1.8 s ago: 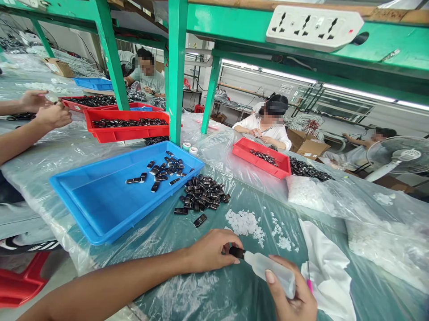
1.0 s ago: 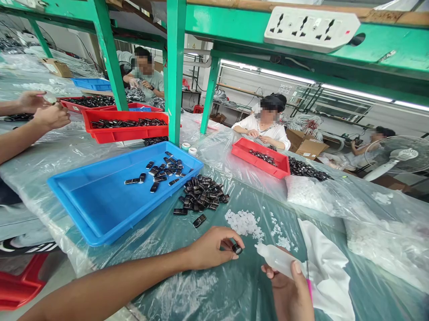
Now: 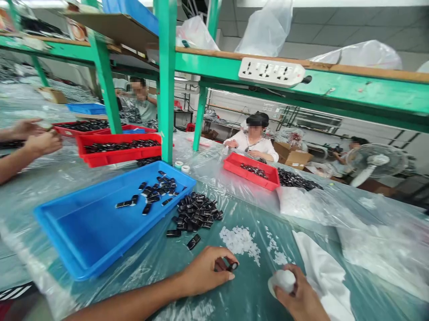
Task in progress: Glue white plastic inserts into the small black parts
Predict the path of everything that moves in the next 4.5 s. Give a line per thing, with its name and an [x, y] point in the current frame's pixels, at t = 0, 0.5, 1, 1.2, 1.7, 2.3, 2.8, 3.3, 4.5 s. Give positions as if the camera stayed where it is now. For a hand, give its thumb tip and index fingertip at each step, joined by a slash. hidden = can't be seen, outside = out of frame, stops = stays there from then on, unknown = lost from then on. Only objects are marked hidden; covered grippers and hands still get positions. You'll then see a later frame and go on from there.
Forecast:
small black plastic part: [229, 265] [228, 255] [219, 236] [219, 234] [227, 249] [230, 260] [229, 268] [230, 262] [230, 261]
left hand: [235, 279]/[239, 268] [235, 270]/[237, 259] [227, 241]/[229, 240] [226, 239]/[229, 236] [232, 256]/[238, 254] [237, 268]/[240, 268] [239, 276]/[227, 285] [238, 270]/[237, 283] [232, 247]/[241, 265]

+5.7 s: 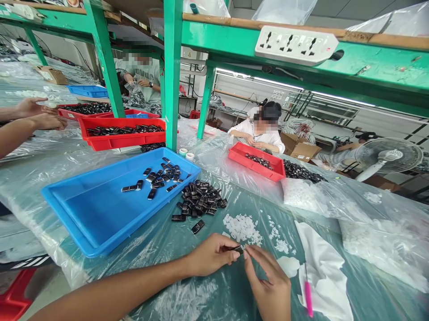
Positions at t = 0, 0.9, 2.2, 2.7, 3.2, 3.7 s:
small black plastic part: hidden hidden hidden hidden [215, 211] [228, 221]
white cloth: [323, 270] [323, 270] [323, 270] [323, 270] [323, 270] [330, 263]
left hand: [244, 254]/[238, 268] [244, 253]/[242, 265] [181, 170]/[177, 159] [193, 217]/[200, 219] [219, 201]/[220, 204] [235, 211]/[233, 215]
right hand: [247, 257]/[244, 248] [246, 259]/[245, 251] [233, 280]/[224, 268] [246, 277]/[253, 296] [275, 276]/[279, 288] [319, 268]/[322, 275]

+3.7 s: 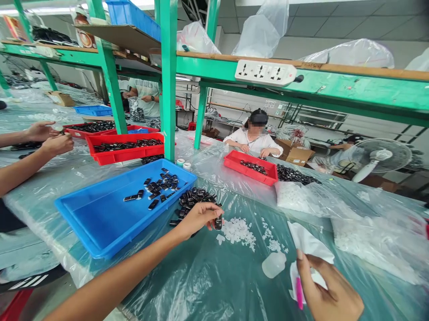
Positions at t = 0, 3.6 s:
small black plastic part: [219, 221] [225, 244]
left hand: [224, 211]/[224, 216] [230, 254]/[235, 245]
right hand: [298, 257]/[301, 263] [287, 259]/[272, 250]

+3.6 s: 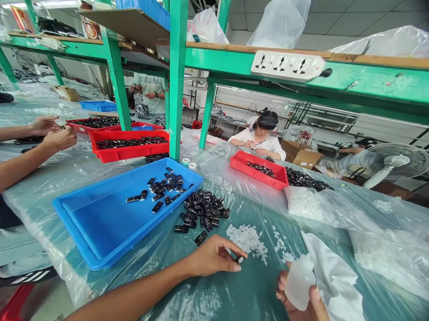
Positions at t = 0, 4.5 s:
small black plastic part: [238, 259] [240, 272]
left hand: [245, 272]/[249, 260] [246, 284]/[252, 274]

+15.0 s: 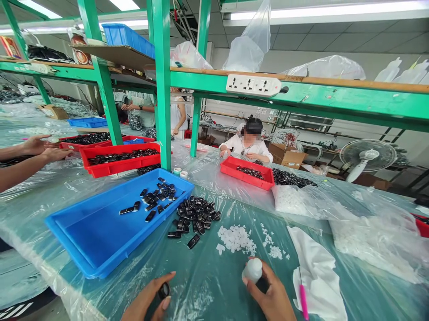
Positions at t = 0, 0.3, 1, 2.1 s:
small black plastic part: hidden hidden [163, 299] [151, 298]
right hand: [247, 273]/[250, 259] [247, 272]/[252, 264] [276, 261]/[272, 245] [261, 267]/[259, 253]

